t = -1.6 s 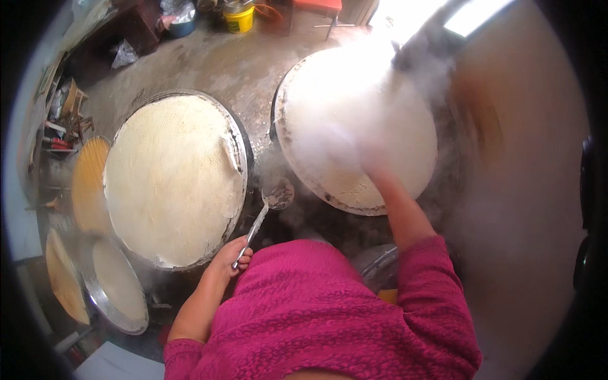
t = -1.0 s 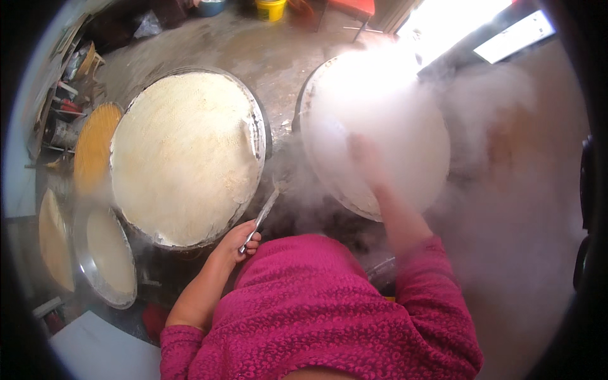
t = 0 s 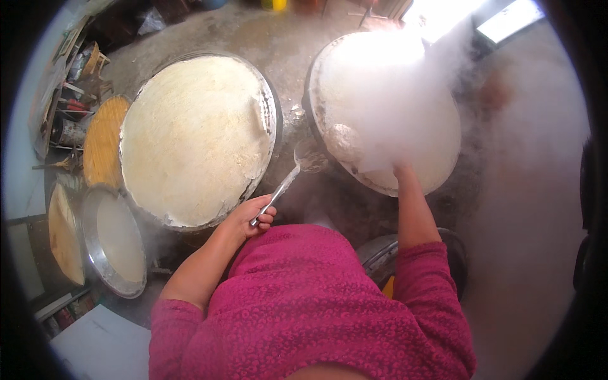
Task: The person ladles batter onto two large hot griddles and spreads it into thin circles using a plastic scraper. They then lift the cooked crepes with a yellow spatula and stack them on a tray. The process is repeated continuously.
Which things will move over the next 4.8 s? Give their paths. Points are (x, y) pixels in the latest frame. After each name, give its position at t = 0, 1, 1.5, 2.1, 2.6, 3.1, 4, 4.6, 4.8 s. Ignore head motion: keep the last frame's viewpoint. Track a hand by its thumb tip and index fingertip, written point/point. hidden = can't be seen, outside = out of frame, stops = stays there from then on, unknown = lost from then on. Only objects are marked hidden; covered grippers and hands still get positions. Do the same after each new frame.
metal ladle: (289, 179) (269, 212) (148, 252) (143, 263) (140, 272) stops
white slotted plastic scraper: (380, 160) (338, 143) (380, 162) (285, 174) (177, 174) (181, 198) (163, 182) (180, 151) (170, 181)
left hand: (271, 197)/(276, 198) (242, 246)/(252, 242) (152, 295)/(157, 285) (153, 279)/(149, 274) (164, 291)/(156, 284) (181, 269)/(180, 264) (194, 293)/(195, 288) (189, 284)/(190, 278) (187, 285)/(188, 277)
right hand: (382, 143)/(382, 139) (357, 158)/(354, 151) (395, 166)/(395, 160) (299, 177)/(299, 173) (187, 182)/(180, 173) (195, 206)/(188, 197) (170, 179)/(177, 174) (186, 152)/(189, 146) (178, 189)/(177, 188)

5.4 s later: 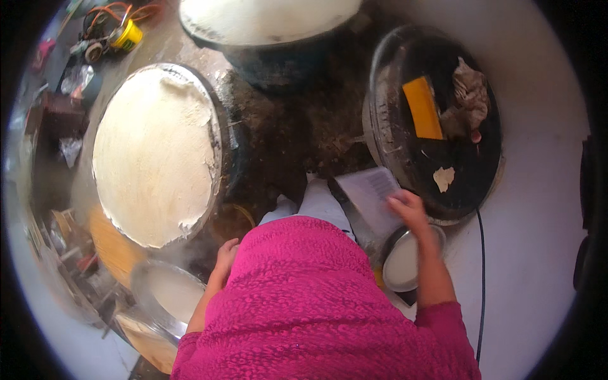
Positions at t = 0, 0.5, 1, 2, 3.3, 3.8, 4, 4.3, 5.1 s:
yellow wide spatula: (424, 108) (424, 108) (424, 108) (241, 112) (104, 117) (100, 221) (133, 252) (222, 221) (241, 157)
left hand: (239, 246)/(237, 241) (243, 225)/(243, 219) (237, 233)/(234, 225) (246, 262)/(241, 256) (314, 237)/(315, 234) (336, 228)/(336, 225) (337, 226)/(335, 224) (313, 240)/(310, 238) (215, 224)/(198, 218)
right hand: (389, 203)/(388, 201) (414, 259)/(418, 259) (391, 114)/(410, 93) (252, 104)/(253, 98) (100, 112)/(101, 107) (98, 211)/(97, 211) (129, 247)/(128, 249) (228, 255)/(224, 261) (237, 139)/(237, 139)

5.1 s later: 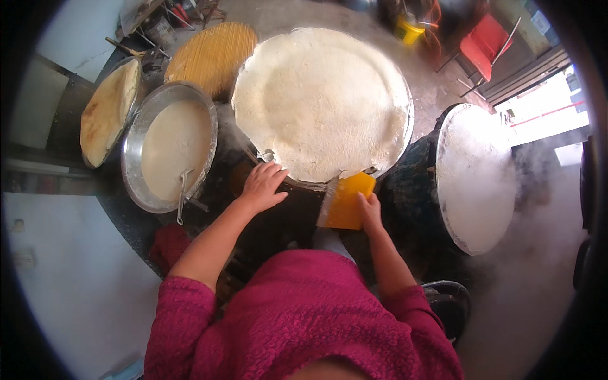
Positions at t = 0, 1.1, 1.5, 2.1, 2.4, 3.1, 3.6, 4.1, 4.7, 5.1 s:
metal ladle: (182, 193) (182, 193) (182, 193) (182, 193) (182, 193) (182, 193) (182, 193) (178, 187) (172, 190) (172, 184)
yellow wide spatula: (346, 201) (366, 198) (348, 211) (347, 218) (305, 215) (285, 215) (294, 217) (256, 217) (198, 201) (200, 202)
large thin crepe: (320, 104) (326, 102) (328, 126) (256, 74) (152, 62) (110, 111) stops
left hand: (283, 191)/(285, 173) (305, 164)/(312, 156) (329, 171)/(322, 167) (156, 44)/(160, 42) (71, 76)/(75, 75) (97, 162)/(106, 167) (182, 209)/(190, 215) (178, 198)/(178, 194) (168, 202)/(170, 194) (165, 193)/(170, 186)
right hand: (359, 194)/(358, 192) (374, 198)/(372, 195) (366, 213)/(364, 210) (371, 219)/(368, 212) (334, 216)/(333, 212) (319, 218)/(320, 214) (322, 222)/(323, 216) (267, 225)/(271, 220) (196, 214)/(198, 217) (264, 248)/(267, 245)

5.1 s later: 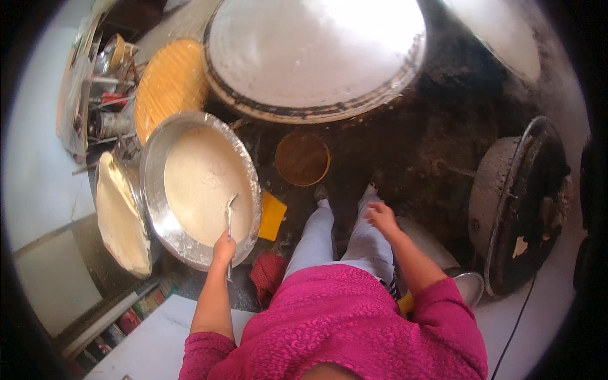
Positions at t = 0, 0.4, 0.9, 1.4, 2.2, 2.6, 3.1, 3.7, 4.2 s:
metal ladle: (229, 226) (231, 227) (228, 231) (225, 227) (232, 220) (215, 217) (213, 192) (230, 203) (233, 188)
white slotted plastic scraper: hidden hidden hidden hidden (452, 227) (392, 142) (334, 165) (334, 167) (324, 166)
left hand: (229, 240)/(229, 229) (228, 238)/(231, 237) (227, 237)/(231, 240) (228, 232)/(231, 231) (240, 233)/(243, 228) (229, 223)/(229, 218) (222, 198)/(217, 193) (235, 209)/(236, 208) (232, 202)/(234, 205)
right hand: (367, 210)/(366, 205) (458, 264)/(462, 259) (427, 294)/(445, 289) (439, 311)/(443, 305) (461, 233)/(453, 223) (405, 133)/(393, 131) (346, 149)/(339, 151) (346, 154)/(341, 156) (334, 152)/(329, 155)

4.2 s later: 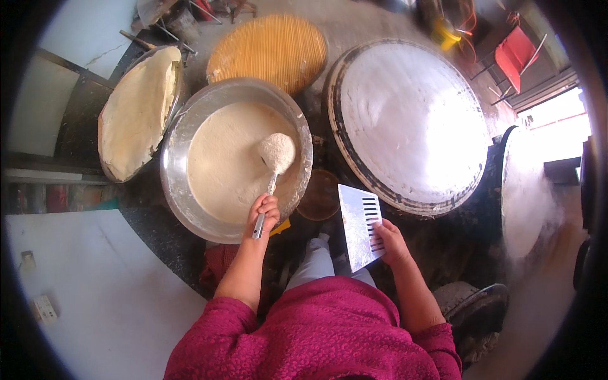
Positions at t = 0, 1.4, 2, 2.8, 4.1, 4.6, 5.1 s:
metal ladle: (271, 182) (410, 183) (249, 231) (252, 237) stops
white slotted plastic scraper: (361, 226) (453, 220) (388, 170) (425, 182) (471, 177) (471, 170) (479, 156)
left hand: (264, 193)/(264, 197) (387, 234)/(391, 210) (255, 247)/(252, 237) (263, 274)/(265, 278) (318, 281)/(315, 283) (322, 280)/(318, 282) (323, 281)/(319, 282)
right hand: (376, 223)/(369, 222) (455, 231)/(456, 226) (399, 172)/(399, 170) (433, 184)/(433, 183) (476, 165)/(475, 166) (478, 162)/(476, 163) (484, 145)/(483, 147)

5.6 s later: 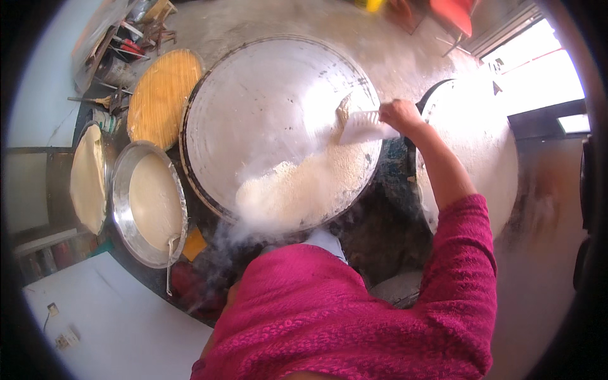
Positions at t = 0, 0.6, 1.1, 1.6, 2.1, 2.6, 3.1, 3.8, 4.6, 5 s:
white slotted plastic scraper: (367, 127) (386, 111) (355, 71) (319, 59) (302, 53) (308, 41) (315, 38) (260, 44) (209, 110) (200, 102)
left hand: (247, 290)/(246, 289) (250, 278)/(249, 275) (251, 279)/(250, 276) (251, 282)/(250, 281) (252, 285)/(253, 283) (257, 290)/(256, 286) (259, 290)/(259, 287) (260, 293)/(261, 291) (256, 287)/(257, 288) (254, 289)/(256, 287)
right hand: (381, 118)/(383, 117) (393, 108)/(395, 108) (361, 73)/(359, 76) (321, 55)/(319, 57) (299, 54)/(306, 52) (315, 50)/(317, 50) (320, 42)/(322, 43) (269, 46)/(273, 48) (223, 108)/(222, 108) (216, 101)/(215, 101)

